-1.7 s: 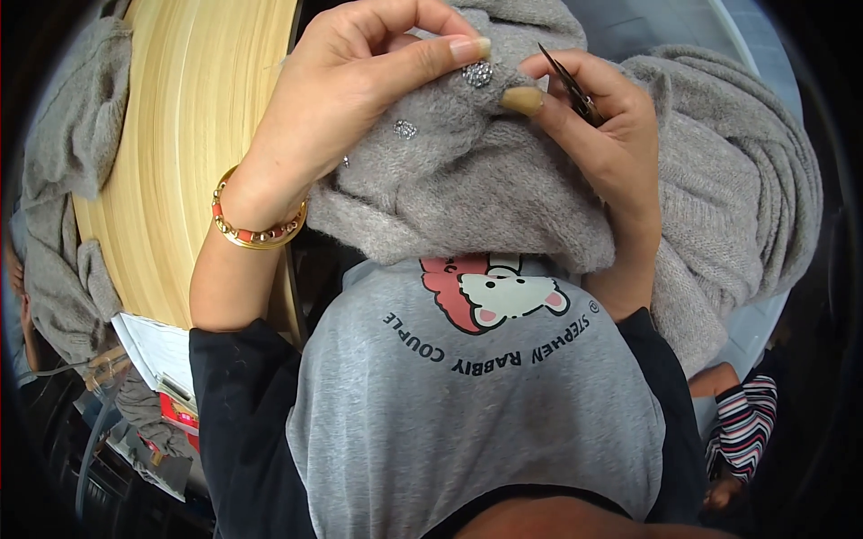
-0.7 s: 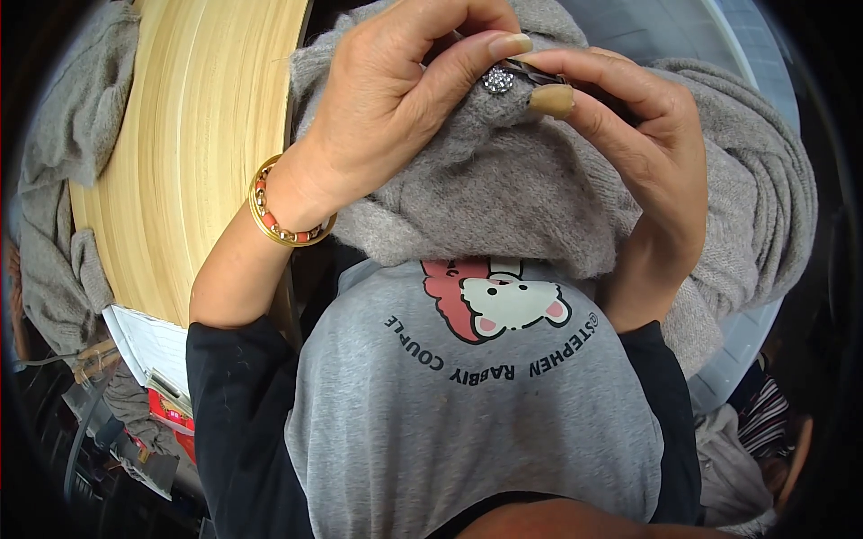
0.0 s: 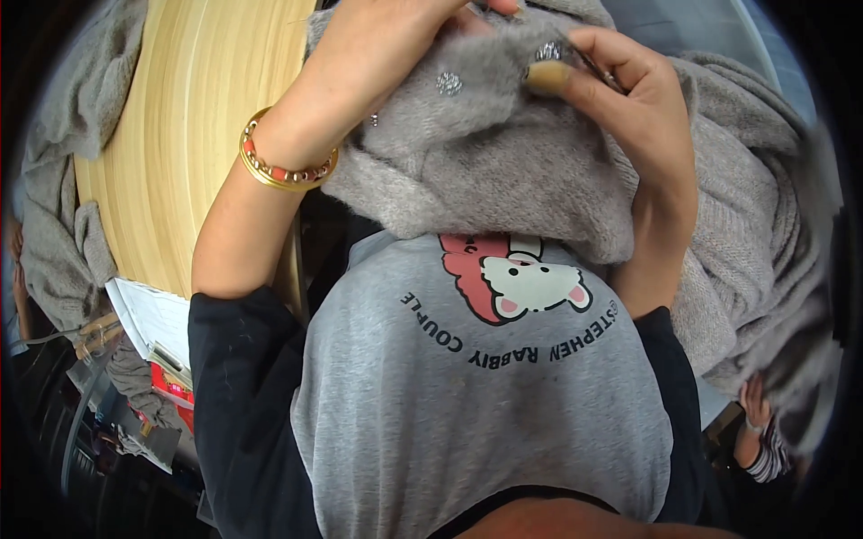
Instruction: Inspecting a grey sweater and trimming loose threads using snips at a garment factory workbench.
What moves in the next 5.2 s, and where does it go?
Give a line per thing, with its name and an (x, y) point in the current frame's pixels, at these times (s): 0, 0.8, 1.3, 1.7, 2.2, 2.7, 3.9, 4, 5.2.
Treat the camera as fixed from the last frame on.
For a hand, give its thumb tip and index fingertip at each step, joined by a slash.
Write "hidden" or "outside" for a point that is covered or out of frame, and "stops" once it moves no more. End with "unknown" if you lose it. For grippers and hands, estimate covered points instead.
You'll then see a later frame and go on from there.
black thread snips: (596, 67) (656, 49) (634, 91) (610, 78) (586, 71) (598, 77) (591, 57) (584, 65) (704, 63)
grey sweater with jeweled buttons: (485, 148) (502, 140) (503, 145) (512, 153) (536, 149) (542, 154) (505, 154) (507, 153) (515, 148)
left hand: outside (480, 62)/(501, 38) (519, 34)/(522, 29) (520, 18)/(524, 21) (493, 27)/(511, 28) (487, 12)/(506, 8) (498, 58)/outside (496, 54)/outside (429, 97)/(455, 43)
right hand: (558, 79)/(546, 38) (625, 56)/(615, 55) (609, 92)/(598, 64) (601, 99)/(588, 48) (583, 94)/(563, 49) (605, 93)/(586, 54) (550, 64)/(540, 49) (547, 67)/(536, 49) (667, 38)/(657, 39)

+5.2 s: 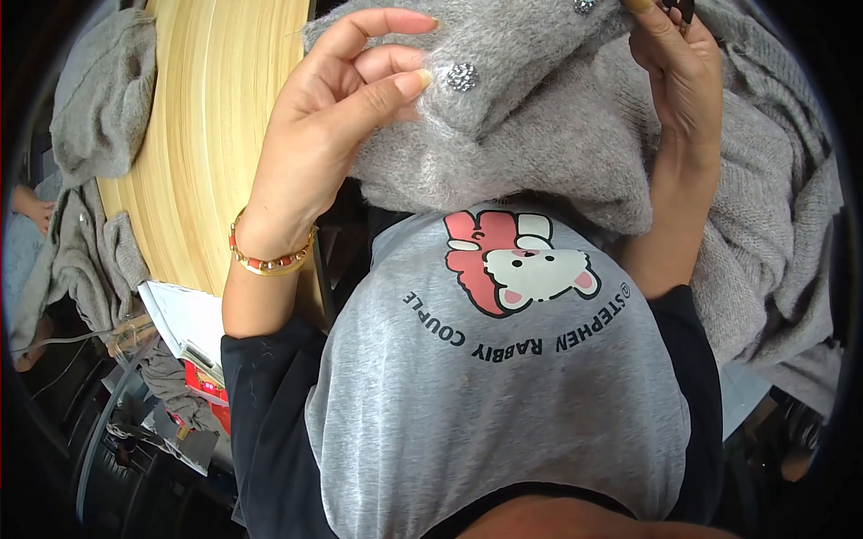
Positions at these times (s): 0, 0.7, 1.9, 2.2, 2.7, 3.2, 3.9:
black thread snips: (678, 9) (660, 24) (542, 78) (540, 92) (542, 101) (753, 105) (754, 146)
grey sweater with jeweled buttons: (506, 121) (507, 127) (488, 142) (480, 155) (480, 158) (515, 99) (509, 109)
left hand: (408, 80)/(428, 30) (453, 95)/(478, 62) (452, 93)/(451, 63) (463, 82)/(461, 75) (457, 93)/(457, 82) (550, 4)/outside (566, 102)/(611, 37)
right hand: outside outside/(608, 4) (538, 111)/(504, 62) (536, 121)/(502, 79) (530, 130)/(496, 95) unknown

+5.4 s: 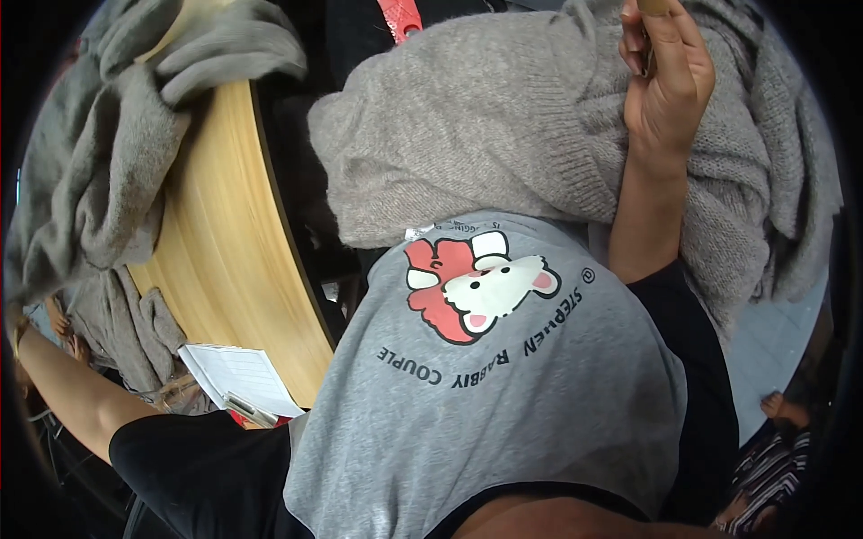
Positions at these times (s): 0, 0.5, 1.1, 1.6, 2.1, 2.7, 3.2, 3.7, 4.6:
black thread snips: (647, 51) (559, 36) (533, 31) (434, 148) (491, 182) (421, 225) (188, 285) (410, 162) (603, 28)
grey sweater with jeweled buttons: (485, 128) (459, 143) (459, 110) (482, 73) (408, 118) (627, 166) (638, 206) (387, 68) (464, 82)
right hand: (655, 0)/outside (524, 30)/outside (508, 49)/(525, 4) (414, 175)/(400, 162) (483, 202)/(460, 123) (433, 237)/(442, 214) (215, 359)/(235, 316) (377, 213)/(352, 180) (581, 32)/(578, 18)

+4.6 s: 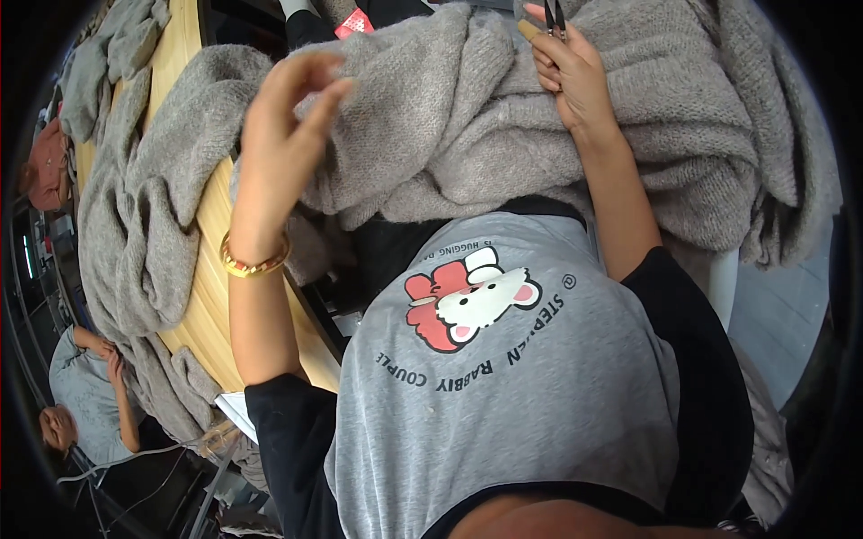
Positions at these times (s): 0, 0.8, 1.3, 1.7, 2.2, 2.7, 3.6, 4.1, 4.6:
black thread snips: (556, 19) (513, 29) (483, 76) (481, 45) (369, 181) (389, 146) (347, 98) (366, 104) (344, 95)
grey sweater with jeweled buttons: (418, 121) (377, 148) (370, 156) (325, 153) (322, 175) (338, 192) (313, 179) (335, 200) (328, 206)
left hand: (358, 91)/(344, 58) (355, 277)/(357, 271) (294, 53)/(277, 59) (210, 87)/(229, 67) (311, 254)/(289, 228) (318, 195)/(289, 167) (280, 159)/(295, 139) (297, 146)/(294, 123) (300, 146)/(308, 131)
right hand: (533, 30)/(528, 13) (495, 51)/(489, 34) (465, 90)/(474, 63) (458, 60)/(451, 29) (368, 192)/(330, 180) (375, 164)/(354, 156) (330, 137)/(303, 98) (353, 120)/(339, 108) (335, 115)/(334, 114)

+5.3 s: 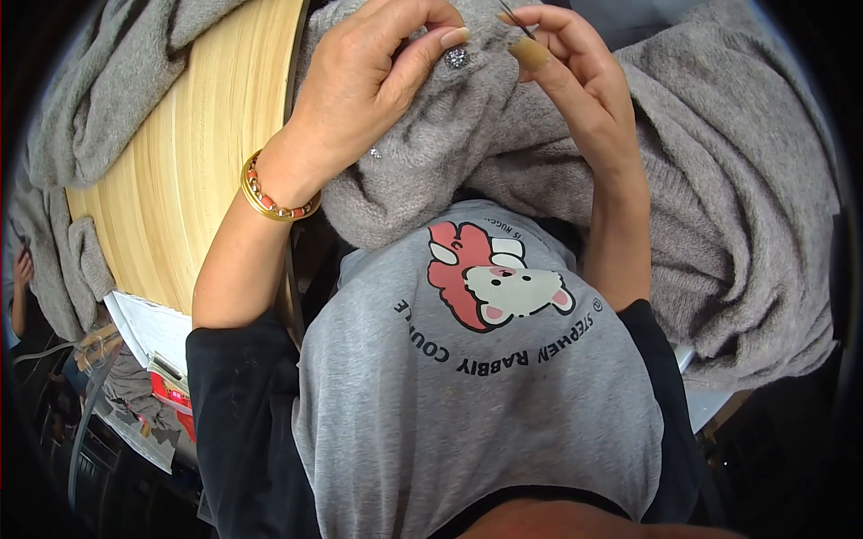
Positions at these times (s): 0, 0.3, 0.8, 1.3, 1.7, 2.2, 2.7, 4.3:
black thread snips: (520, 24) (514, 48) (516, 55) (518, 64) (520, 71) (562, 29) (610, 43) (558, 81)
grey sweater with jeweled buttons: (445, 128) (440, 128) (440, 129) (441, 134) (442, 141) (449, 134) (479, 131) (456, 138)
left hand: (459, 38)/(455, 35) (451, 27)/(451, 24) (457, 29)/(460, 25) (462, 37)/(470, 28) (460, 37)/(465, 34) (433, 5)/(458, 17) (475, 81)/(493, 31) (440, 42)/(446, 21)
right hand: (514, 38)/(506, 13) (511, 68)/(496, 33) (506, 74)/(483, 42) (508, 84)/(486, 50) (509, 83)/(487, 52) (508, 56)/(509, 47) (562, 52)/(565, 41) (536, 102)/(532, 55)

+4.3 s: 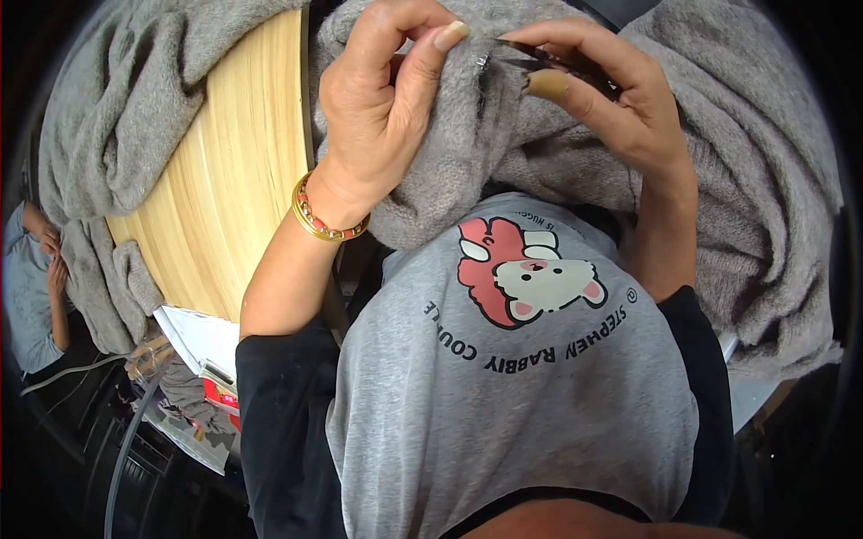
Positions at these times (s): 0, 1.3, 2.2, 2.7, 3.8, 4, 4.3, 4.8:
black thread snips: (556, 62) (549, 68) (540, 56) (527, 69) (532, 70) (528, 36) (532, 34) (537, 96)
grey sweater with jeweled buttons: (465, 135) (469, 143) (465, 136) (464, 145) (449, 152) (448, 142) (461, 148) (442, 175)
left hand: (433, 42)/(433, 21) (444, 49)/(446, 41) (421, 28)/(429, 17) (430, 23)/(439, 18) (448, 23)/(462, 25) (440, 4)/(456, 6) (427, 10)/(451, 18) (439, 115)/(434, 105)
right hand: (536, 88)/(525, 40) (541, 84)/(520, 42) (520, 69)/(493, 21) (527, 94)/(497, 45) (523, 98)/(499, 65) (517, 70)/(489, 26) (492, 68)/(484, 63) (503, 136)/(480, 76)

